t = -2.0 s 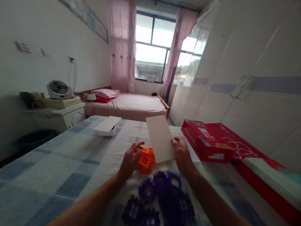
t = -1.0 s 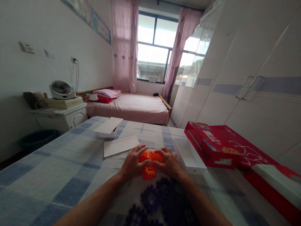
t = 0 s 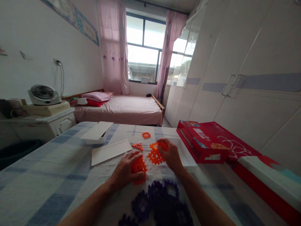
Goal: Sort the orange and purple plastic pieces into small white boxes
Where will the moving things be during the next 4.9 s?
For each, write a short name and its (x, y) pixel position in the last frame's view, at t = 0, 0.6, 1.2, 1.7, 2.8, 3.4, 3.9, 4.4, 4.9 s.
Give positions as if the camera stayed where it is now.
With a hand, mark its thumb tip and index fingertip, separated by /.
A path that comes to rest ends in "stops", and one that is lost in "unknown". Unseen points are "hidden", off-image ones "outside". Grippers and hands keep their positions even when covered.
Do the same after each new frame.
bunch of orange plastic pieces: (157, 153) (177, 151) (184, 154) (184, 154) (184, 154) (180, 155) (177, 151) (180, 154) (177, 152)
pair of orange plastic pieces: hidden (163, 166) (163, 166) (161, 167) (179, 151) hidden hidden hidden hidden
left hand: (144, 174)/(143, 155) (142, 170)/(142, 154) stops
right hand: (161, 146)/(158, 142) (174, 141)/(173, 136) (168, 159)/(160, 152) (167, 158)/(163, 157) (186, 150)/(182, 142) (179, 151)/(173, 146) (176, 153)/(175, 148) (184, 151)/(181, 150) (177, 151)/(175, 150)

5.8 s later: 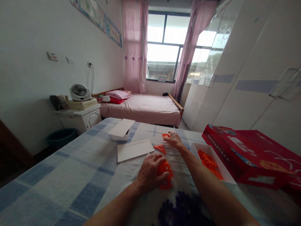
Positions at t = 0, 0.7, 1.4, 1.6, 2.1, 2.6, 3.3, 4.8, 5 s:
orange plastic square piece: (166, 136) (163, 141) (211, 147) (211, 159) hidden hidden hidden hidden hidden
handful of orange plastic pieces: (165, 174) (165, 174) (165, 174) (165, 174) (165, 174) (158, 168) (185, 151) (206, 156) (206, 156)
left hand: (167, 175)/(168, 161) (167, 172)/(168, 161) (166, 172)/(167, 161) (166, 172)/(167, 160) (157, 156)/(160, 149) (156, 153)/(158, 148) (160, 157)/(163, 153) (157, 154)/(160, 152) (153, 151)/(156, 150)
right hand: (165, 139)/(168, 133) (164, 147)/(162, 143) (215, 150)/(210, 148) (218, 161)/(211, 160) (205, 161)/(200, 159) (158, 175)/(155, 157) (190, 146)/(185, 142) (190, 165)/(185, 159) (180, 181)/(176, 173)

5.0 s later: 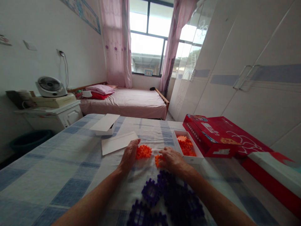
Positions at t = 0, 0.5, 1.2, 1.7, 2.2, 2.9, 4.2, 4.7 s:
small stack of orange plastic pieces: (143, 152) (143, 152) (141, 153) (156, 146) (186, 143) stops
right hand: (162, 163)/(159, 157) (146, 151)/(147, 151) (141, 156)/(141, 142) (156, 146)/(159, 136) (189, 140)/(188, 136) (189, 143)/(186, 141) (193, 144)/(187, 143) (191, 146)/(190, 148)

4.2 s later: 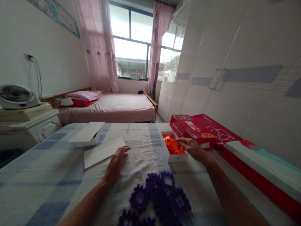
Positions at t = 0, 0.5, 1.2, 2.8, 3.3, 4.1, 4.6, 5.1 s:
large white box lid: (104, 153) (104, 153) (106, 151) (172, 143) (213, 180) (243, 179) (242, 178) (244, 177)
long white box: (174, 147) (174, 147) (174, 147) (172, 150) (211, 188) (234, 184) (234, 183) (235, 182)
left hand: (123, 148)/(131, 149) (124, 148)/(131, 149) (111, 155)/(103, 147) (173, 145)/(165, 142) (219, 195)/(196, 177) (231, 186)/(209, 169) (162, 165)/(155, 156) (160, 164)/(157, 154)
right hand: (178, 143)/(173, 142) (177, 145)/(176, 147) (178, 140)/(176, 141) (181, 146)/(179, 140) (231, 187)/(222, 174) (242, 194)/(246, 176) (248, 195)/(244, 175) (241, 185)/(232, 168)

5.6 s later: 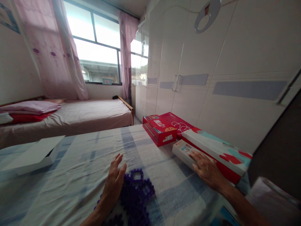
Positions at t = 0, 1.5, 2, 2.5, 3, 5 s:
small white box lid: (35, 153) (43, 148) (113, 143) (103, 154) (87, 162) (87, 162)
small white box: (37, 165) (39, 160) (111, 155) (134, 151) stops
bunch of purple plastic pieces: hidden hidden hidden hidden (134, 181) (128, 177)
left hand: (124, 163)/(124, 156) (54, 152)/(38, 152) (113, 153)/(107, 142) (119, 150)/(111, 143) (113, 159)/(112, 152) (115, 168)/(125, 166)
right hand: (194, 163)/(188, 154) (162, 158)/(158, 152) (162, 159)/(157, 152) (162, 161)/(156, 153) (145, 174)/(142, 163) (127, 183)/(129, 169)

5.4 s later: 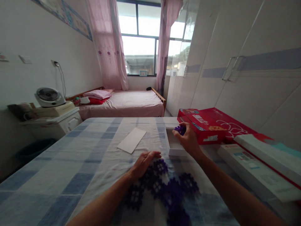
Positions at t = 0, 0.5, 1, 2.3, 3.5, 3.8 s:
bunch of purple plastic pieces: (180, 130) (175, 141) stops
purple plastic square piece: (188, 185) (188, 185) (194, 183) (174, 139) hidden hidden
small stack of purple plastic pieces: (170, 192) (170, 192) (170, 192) (170, 184) (175, 163) (177, 158)
right hand: (175, 131)/(180, 125) (187, 179)/(180, 167) (192, 184)/(189, 178) (174, 190)/(168, 176) (173, 169)/(173, 157) (180, 161)/(175, 154)

